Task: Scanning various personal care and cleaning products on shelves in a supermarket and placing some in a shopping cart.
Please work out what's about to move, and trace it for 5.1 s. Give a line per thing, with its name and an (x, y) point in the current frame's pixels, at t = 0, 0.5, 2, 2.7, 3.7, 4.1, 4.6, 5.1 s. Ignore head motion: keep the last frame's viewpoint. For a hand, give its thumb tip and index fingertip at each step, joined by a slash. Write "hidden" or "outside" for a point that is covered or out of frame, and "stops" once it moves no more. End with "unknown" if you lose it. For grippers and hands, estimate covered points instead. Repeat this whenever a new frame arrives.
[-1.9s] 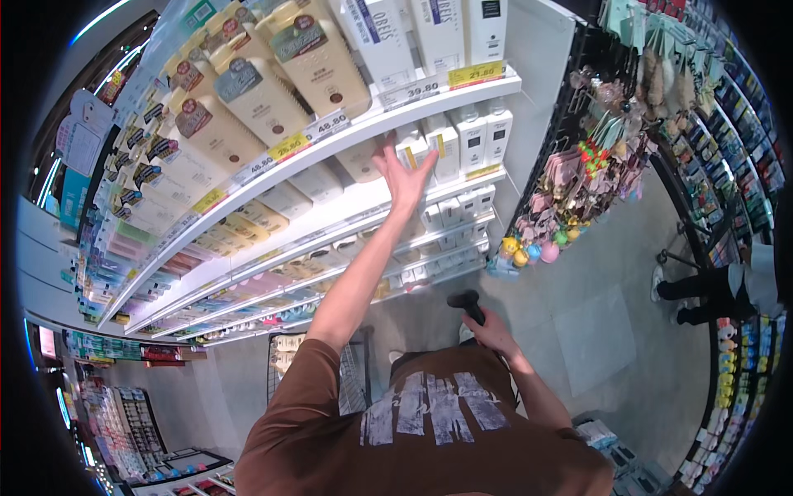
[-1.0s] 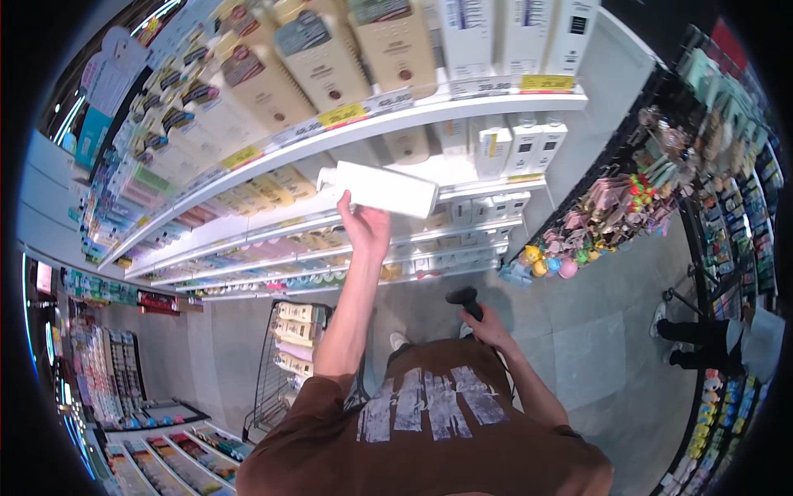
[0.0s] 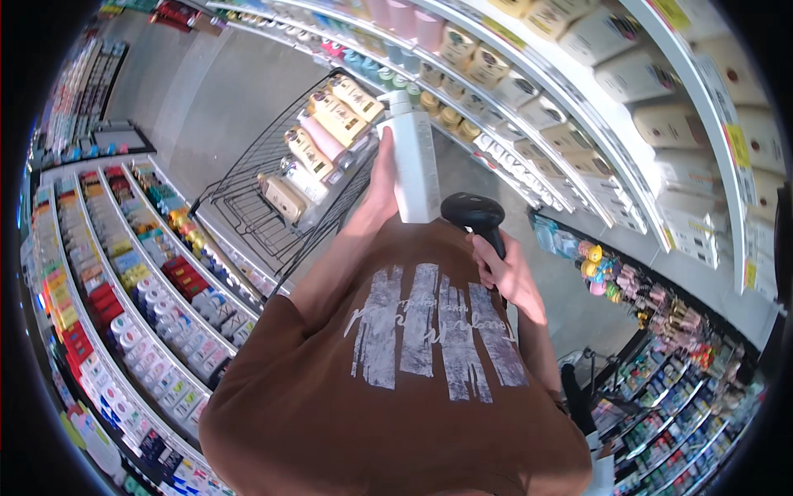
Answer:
black handheld barcode scanner: (476, 216) (449, 193) (455, 218) (552, 246) (563, 272) (581, 270) (522, 245) (474, 201)
white pump bottle with yellow label: (414, 164) (309, 179) (295, 176) hidden (284, 182) stops
white pump bottle with yellow label: (688, 215) (688, 215) (688, 215) (688, 215) (661, 188) (564, 203) (477, 188) (329, 172)
left hand: (382, 131)/(417, 138) (303, 167)/(290, 173) (309, 169)/(285, 172) (658, 228)/(672, 185) (646, 153)/(652, 145) (528, 154)/(552, 169) (440, 151)/(471, 158) (328, 170)/(310, 174)
right hand: (473, 242)/(477, 252) (446, 209)/(450, 221) (451, 234)/(460, 241) (542, 258)/(540, 257) (555, 284)/(551, 284) (572, 291)/(565, 285) (521, 269)/(513, 266) (471, 222)/(473, 230)

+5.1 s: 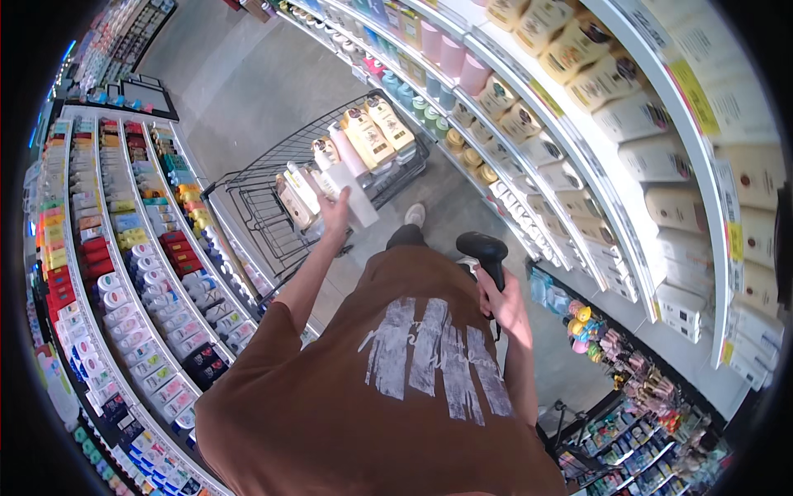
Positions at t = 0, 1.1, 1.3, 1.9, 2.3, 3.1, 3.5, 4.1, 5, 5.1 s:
black handheld barcode scanner: (484, 250) (450, 246) (449, 247) (449, 254) (452, 256) (449, 254) (447, 255) (445, 257) (547, 316) (550, 318)
white pump bottle with yellow label: (351, 193) (311, 176) stops
cream pump bottle with brown label: (327, 157) (327, 157) (327, 157) (327, 157) (335, 172) (341, 182) (345, 190) (344, 189) hidden hidden
left hand: (348, 189)/(329, 189) (327, 178)/(303, 184) (325, 176)/(302, 185) (326, 179)/(302, 184) (358, 199)/(338, 173) (346, 172)/(329, 152) (350, 181)/(332, 161) (340, 176)/(324, 160) (601, 282)/(610, 265) (621, 291)/(633, 271)
right hand: (479, 270)/(479, 276) (445, 257)/(449, 270) (442, 259)/(446, 271) (442, 264)/(447, 278) (444, 267)/(450, 281) (444, 263)/(450, 278) (440, 266)/(447, 280) (440, 268)/(444, 280) (534, 321)/(530, 321) (539, 325)/(534, 324)

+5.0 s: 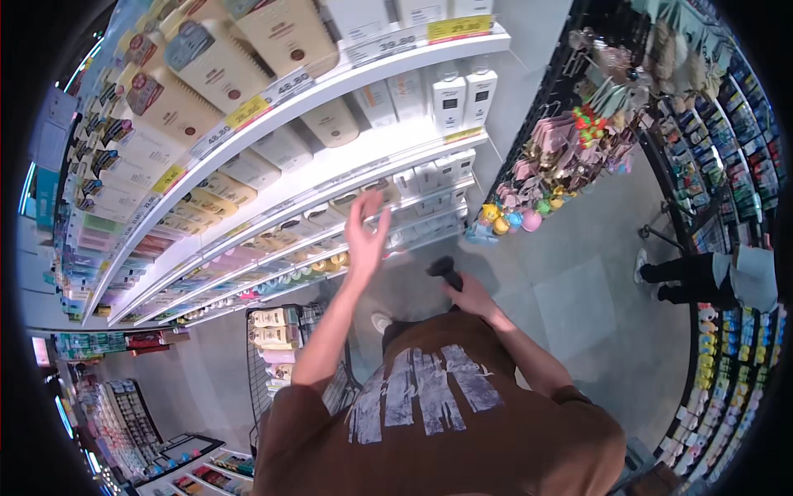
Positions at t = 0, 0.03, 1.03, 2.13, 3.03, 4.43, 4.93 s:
black handheld barcode scanner: (445, 270) (450, 267) (499, 268) (358, 313) (301, 354) (369, 347) (388, 358)
white pump bottle with black label: (449, 103) (449, 103) (396, 129) (330, 322) (336, 338) (329, 418) (329, 418)
black wire shopping cart: (291, 366) (291, 366) (291, 366) (291, 366) (291, 366) (287, 390) (289, 389)
left hand: (386, 221)/(373, 206) (398, 200)/(381, 181) (438, 142)/(403, 131) (283, 326)/(304, 307) (286, 354)/(300, 345) (324, 377)/(326, 377) (330, 377)/(333, 379)
right hand: (438, 289)/(447, 289) (445, 284)/(453, 285) (497, 278)/(502, 284) (369, 328)/(372, 321) (309, 364)/(314, 349) (372, 359)/(383, 343) (389, 370)/(403, 357)

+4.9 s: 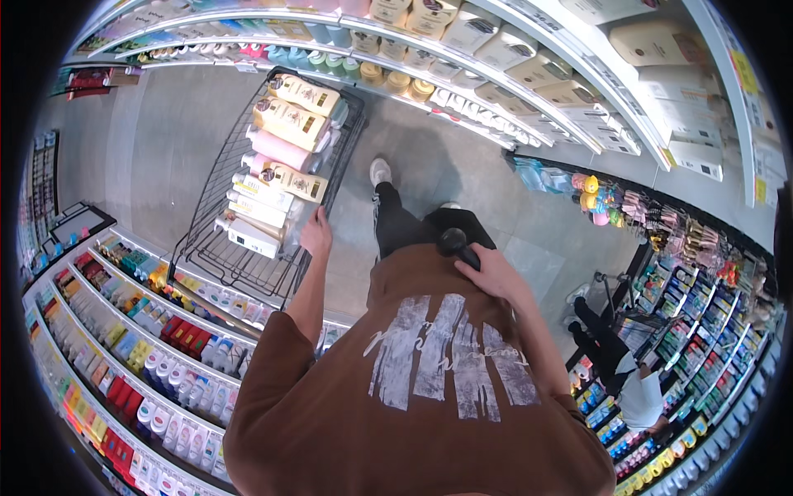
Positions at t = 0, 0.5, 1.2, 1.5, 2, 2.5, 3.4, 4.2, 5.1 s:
black handheld barcode scanner: (457, 246) (500, 265) (551, 236) (576, 218) (594, 234) (588, 221) (514, 231) (479, 217) (531, 209)
white pump bottle with black label: (696, 161) (696, 161) (696, 161) (696, 161) (696, 144) (696, 206) (450, 198) (298, 234) (294, 240)
black wire shopping cart: (266, 201) (307, 201) (498, 230) (498, 230) (498, 230) (498, 230) (498, 230) (498, 230) (336, 205)
left hand: (322, 207)/(318, 209) (346, 212)/(341, 214) (489, 159)/(475, 132) (676, 166)/(682, 133) (685, 157)/(682, 131) (683, 202)/(674, 159) (423, 160)/(459, 169) (302, 219)/(285, 244) (369, 177)/(353, 181)
right hand: (459, 263)/(470, 254) (499, 283)/(506, 278) (548, 250)/(548, 248) (573, 235)/(573, 229) (592, 248)/(586, 242) (586, 236)/(583, 230) (530, 254)/(526, 230) (488, 238)/(495, 225) (520, 218)/(524, 221)

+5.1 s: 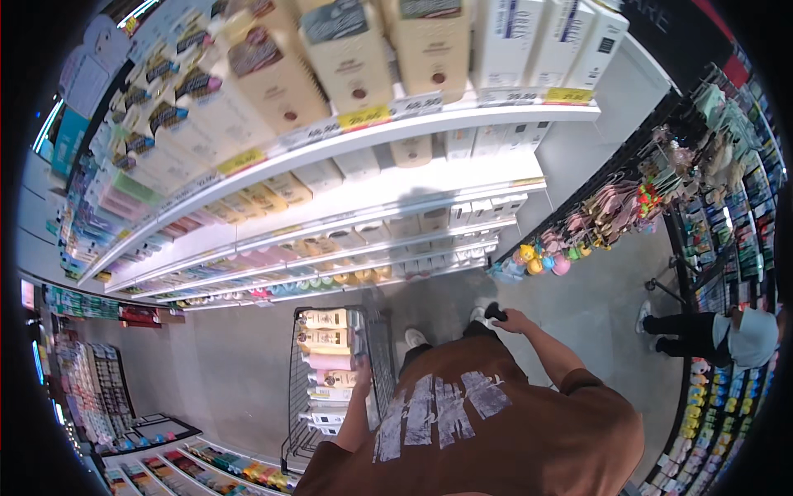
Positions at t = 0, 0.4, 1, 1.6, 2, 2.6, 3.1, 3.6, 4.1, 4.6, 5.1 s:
black handheld barcode scanner: (494, 311) (521, 326) (507, 292) (513, 318) (461, 303) (476, 335) (460, 337) (438, 289) (488, 314) (528, 297) (549, 295)
white pump bottle with black label: (327, 417) (327, 417) (327, 417) (327, 417) (327, 417) (327, 419) (329, 415) (321, 349) (440, 292) (483, 266) (531, 164)
left hand: (358, 359)/(356, 366) (414, 353)/(410, 348) (420, 351)/(422, 358) (417, 365)/(423, 374) (394, 377)/(401, 393) (336, 407)/(334, 428) (331, 405)/(325, 424) (299, 342)/(322, 326) (410, 271)/(437, 271) (452, 256)/(463, 251) (531, 181)/(489, 152)
right hand: (486, 325)/(499, 322) (513, 334)/(525, 334) (506, 303)/(512, 302) (512, 328)/(517, 326) (464, 313)/(469, 309) (476, 346)/(484, 342) (461, 349)/(470, 341) (449, 313)/(451, 300) (508, 330)/(503, 311) (545, 311)/(540, 293) (560, 314)/(556, 303)

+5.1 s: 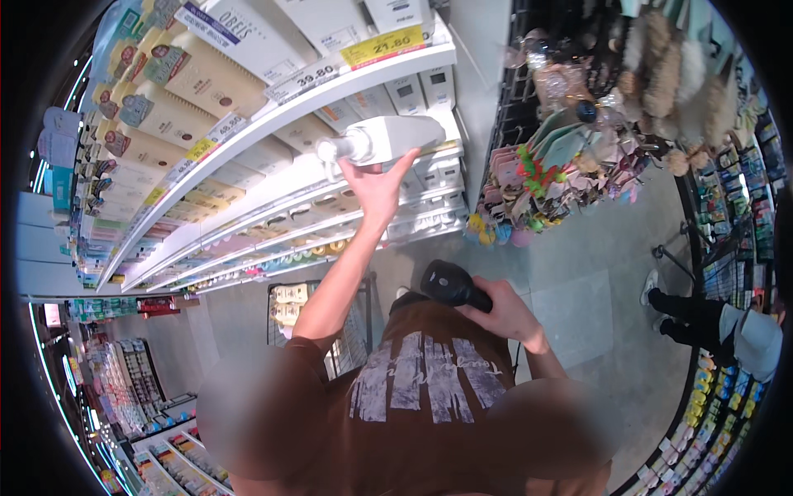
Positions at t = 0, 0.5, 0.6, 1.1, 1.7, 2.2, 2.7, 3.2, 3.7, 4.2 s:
black handheld barcode scanner: (452, 285) (449, 284) (450, 281) (434, 283) (427, 286) (366, 294) (305, 343) (310, 347) (309, 345) (310, 328)
white pump bottle with black label: (312, 393) (312, 393) (312, 393) (312, 393) (312, 393) (312, 393) (312, 393) (323, 387) (322, 381) (263, 347)
white pump bottle with black label: (388, 139) (432, 107) (436, 103) (448, 108) stops
left hand: (411, 153)/(355, 132) (456, 112)/(407, 98) (460, 109)/(411, 97) (467, 126)/(432, 110) (446, 144)/(409, 122) (338, 328)/(336, 330) (334, 362)/(332, 368) (329, 382)/(324, 395) (325, 378)/(322, 391) (254, 346)/(264, 333)
right hand: (461, 309)/(465, 293) (457, 307)/(465, 295) (456, 303)/(465, 291) (443, 305)/(450, 287) (435, 305)/(446, 293) (373, 311)/(380, 294) (311, 351)/(314, 338) (313, 359)/(316, 344) (315, 358)/(322, 344) (316, 341)/(321, 323)

